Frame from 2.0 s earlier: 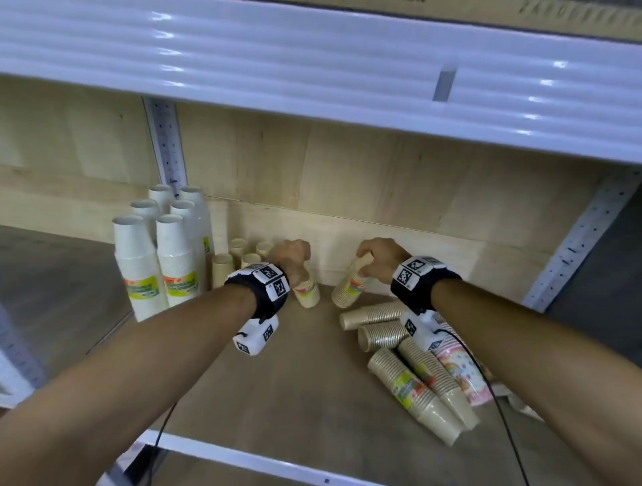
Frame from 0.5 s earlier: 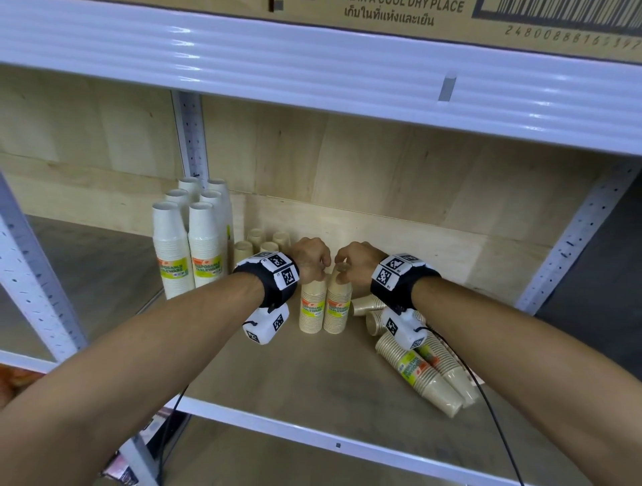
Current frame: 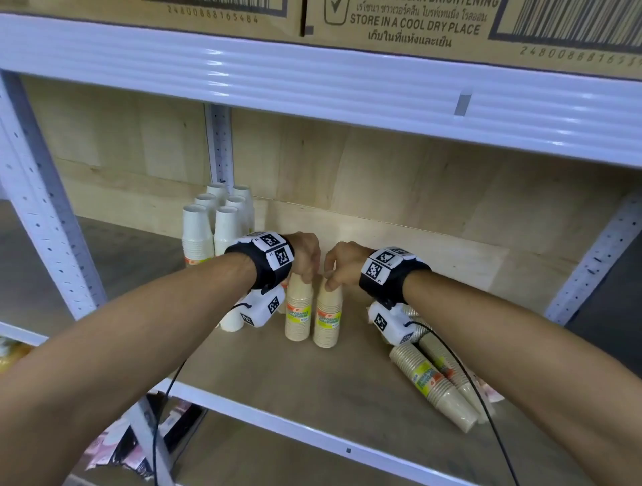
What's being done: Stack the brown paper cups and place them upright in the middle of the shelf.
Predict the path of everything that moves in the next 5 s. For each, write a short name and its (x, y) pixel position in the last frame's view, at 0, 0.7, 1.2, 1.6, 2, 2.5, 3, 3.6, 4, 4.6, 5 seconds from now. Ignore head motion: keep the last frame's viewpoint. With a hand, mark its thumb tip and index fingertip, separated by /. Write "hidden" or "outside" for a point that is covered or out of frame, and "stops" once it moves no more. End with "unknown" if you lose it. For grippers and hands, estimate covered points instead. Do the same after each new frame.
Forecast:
brown paper cup stack: (298, 309) (257, 300) (253, 298) (252, 296) (264, 269) stops
brown paper cup stack: (328, 314) (287, 302) (284, 299) (285, 298) (289, 276) (289, 276) (289, 276) (289, 276) (289, 276) hidden hidden
brown paper cup stack: (387, 305) (387, 305) (387, 305) (387, 305) (387, 305) (387, 305) (387, 305) (394, 296) (396, 293) (361, 290) (335, 307)
brown paper cup stack: (432, 386) (432, 386) (432, 386) (432, 386) (432, 386) (432, 386) (432, 386) (424, 379) (418, 362) (394, 335) (369, 320)
left hand: (307, 279)/(311, 272) (271, 271)/(275, 264) (269, 271)/(275, 264) (274, 262)/(275, 256) (321, 258)/(327, 247) (377, 291)/(386, 282) (377, 323)/(385, 308) (379, 321)/(383, 306) (385, 301)/(390, 288) (369, 267)/(376, 255) (348, 277)/(354, 263)
right hand: (328, 288)/(326, 272) (289, 282)/(293, 266) (288, 277)/(286, 263) (293, 276)/(292, 255) (346, 273)/(348, 255) (414, 329)/(419, 311) (428, 396)/(435, 374) (421, 400)/(436, 365) (428, 380)/(431, 354) (401, 320)/(402, 303) (375, 305)/(373, 286)

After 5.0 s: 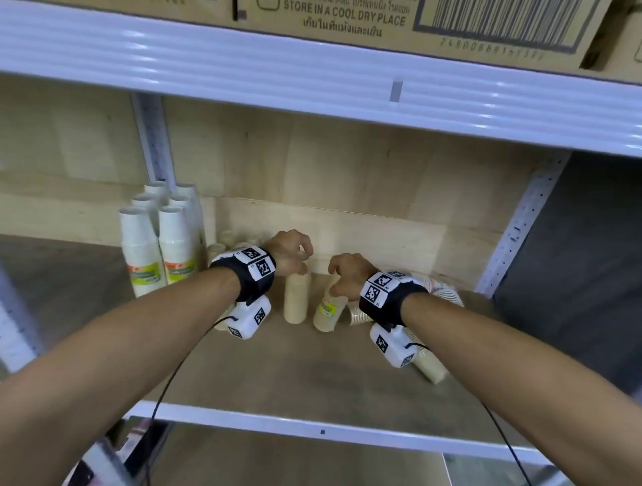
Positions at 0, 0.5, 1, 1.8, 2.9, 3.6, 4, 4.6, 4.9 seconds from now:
brown paper cup stack: (296, 296) (299, 302) (297, 304) (297, 306) (257, 319) (209, 325) (209, 323) (216, 291) (216, 291)
brown paper cup stack: (331, 306) (322, 303) (322, 305) (322, 306) (305, 314) (245, 319) (243, 318) (248, 288) (248, 288)
left hand: (307, 267)/(311, 253) (311, 270)/(309, 259) (310, 268)/(306, 260) (308, 269)/(306, 259) (266, 281)/(273, 274) (220, 288)/(226, 284) (220, 282)/(230, 274) (305, 259)/(310, 246) (356, 278)/(362, 262)
right hand: (335, 291)/(331, 273) (321, 279)/(322, 265) (324, 275)/(322, 265) (326, 280)/(321, 271) (305, 282)/(296, 273) (248, 295)/(240, 285) (247, 289)/(237, 270) (341, 271)/(338, 252) (397, 300)/(395, 286)

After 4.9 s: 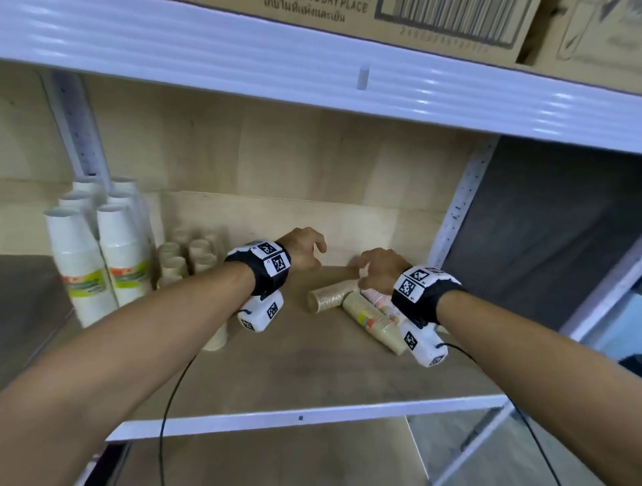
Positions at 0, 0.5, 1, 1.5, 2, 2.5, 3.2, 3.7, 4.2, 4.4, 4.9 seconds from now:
brown paper cup stack: (332, 296) (332, 296) (345, 277) (336, 269) (329, 274) (331, 295) (332, 304) (331, 305) (318, 310) (299, 320) (218, 354)
brown paper cup stack: (374, 322) (374, 322) (365, 311) (364, 304) (358, 305) (354, 303) (354, 304) (354, 305) (355, 307) (348, 312) (263, 347)
left hand: (321, 266)/(325, 250) (331, 298)/(333, 270) (336, 304)/(334, 285) (329, 294)/(330, 266) (324, 303)/(324, 275) (325, 320)/(329, 288) (339, 269)/(338, 261) (337, 275)/(340, 262) (316, 278)/(324, 271) (294, 284)/(303, 278) (208, 308)/(223, 299)
right hand: (361, 283)/(357, 270) (378, 327)/(385, 308) (371, 337)/(386, 311) (370, 323)/(384, 314) (356, 293)/(365, 278) (350, 293)/(356, 271) (352, 273)/(356, 269) (354, 275)/(359, 273) (350, 277)/(352, 270) (338, 280)/(338, 275) (249, 309)/(255, 294)

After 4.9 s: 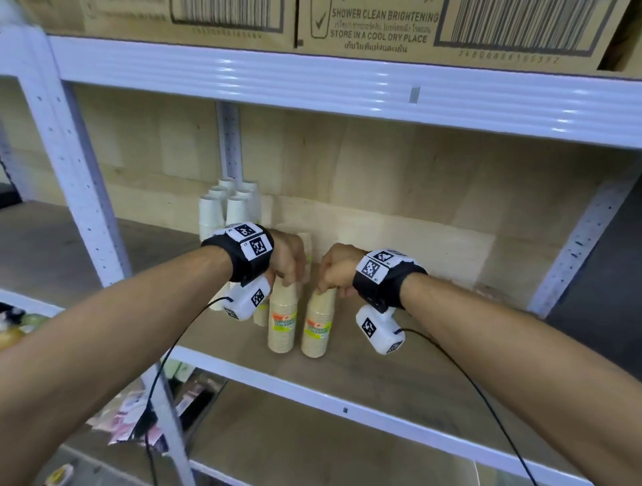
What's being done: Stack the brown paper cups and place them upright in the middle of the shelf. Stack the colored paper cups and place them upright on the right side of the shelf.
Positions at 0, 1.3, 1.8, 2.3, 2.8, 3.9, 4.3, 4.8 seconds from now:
brown paper cup stack: (318, 321) (285, 327) stops
pink patterned cup stack: (442, 318) (442, 318) (442, 318) (477, 338) (481, 347) (452, 309) (404, 281) (342, 284)
orange-brown printed cup stack: hidden hidden hidden (547, 359) (547, 360) (556, 326) (473, 278) (386, 283)
left hand: (286, 283)/(298, 280) (300, 251)/(310, 248) (414, 289)/(429, 268) (466, 344)/(485, 327) (463, 359)/(490, 348) (465, 319)/(479, 294) (411, 273)/(418, 252) (347, 270)/(349, 258)
right hand: (317, 292)/(325, 283) (307, 272)/(322, 260) (468, 300)/(482, 283) (556, 380)/(568, 346) (538, 386)/(556, 357) (563, 334)/(567, 311) (482, 267)/(483, 252) (383, 276)/(385, 263)

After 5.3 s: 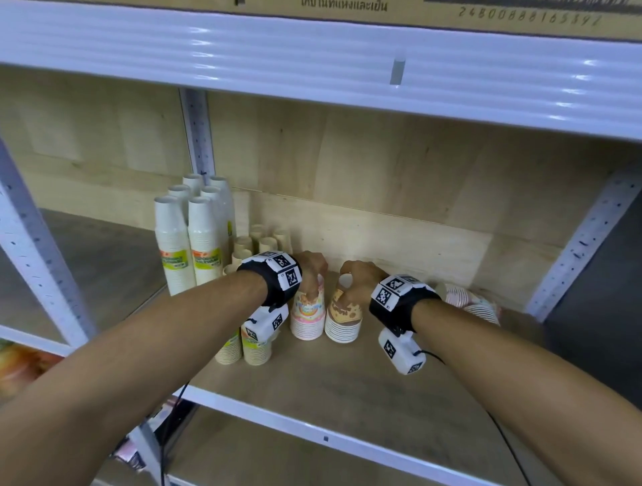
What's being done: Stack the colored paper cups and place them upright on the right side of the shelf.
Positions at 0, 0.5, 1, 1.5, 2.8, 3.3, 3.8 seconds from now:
pink patterned cup stack: (308, 312) (331, 285) stops
orange-brown printed cup stack: (344, 314) (368, 314) stops
pink patterned cup stack: (455, 298) (455, 298) (455, 298) (461, 302) (457, 286) (446, 300) (429, 317)
orange-brown printed cup stack: (490, 343) (490, 343) (490, 343) (485, 331) (494, 326) (486, 334) (473, 333)
left hand: (313, 296)/(318, 281) (323, 277)/(331, 257) (415, 267)/(419, 249) (468, 296)/(477, 276) (443, 306)/(450, 284) (439, 330)/(433, 292) (438, 344)/(423, 305)
right hand: (339, 305)/(343, 283) (351, 305)/(353, 278) (451, 307)/(461, 286) (475, 358)/(502, 319) (509, 342)/(512, 337) (488, 313)/(502, 299) (465, 309)/(470, 308)

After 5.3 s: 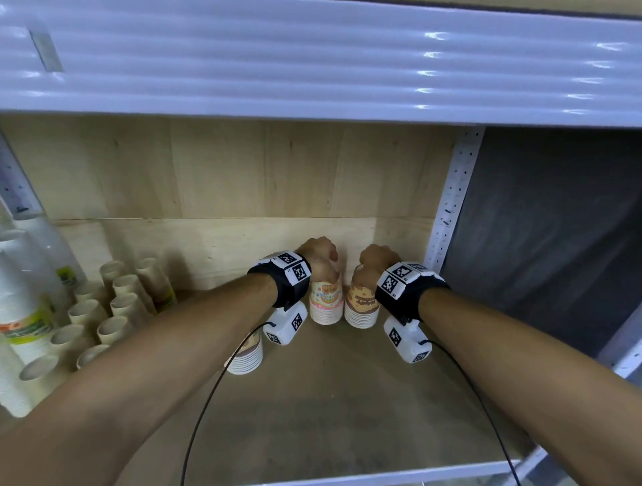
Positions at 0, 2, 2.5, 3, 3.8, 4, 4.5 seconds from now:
pink patterned cup stack: hidden (188, 354) (194, 350) (274, 312) (328, 304) stops
orange-brown printed cup stack: (245, 354) (227, 357) (236, 347) (316, 310) (362, 303) (362, 303) (356, 311)
pink patterned cup stack: (326, 299) (322, 271) (322, 271) hidden hidden hidden hidden
orange-brown printed cup stack: (362, 302) (354, 266) (354, 266) (354, 266) (354, 266) (354, 266) hidden
left hand: (336, 277)/(334, 255) (198, 316)/(202, 299) (201, 310)/(203, 308) (286, 285)/(283, 266) (339, 282)/(335, 269) (340, 281)/(336, 269) (300, 269)/(296, 248)
right hand: (356, 276)/(364, 270) (208, 319)/(229, 305) (225, 321)/(240, 305) (308, 283)/(315, 270) (352, 276)/(354, 276) (351, 275)/(354, 277) (309, 264)/(313, 244)

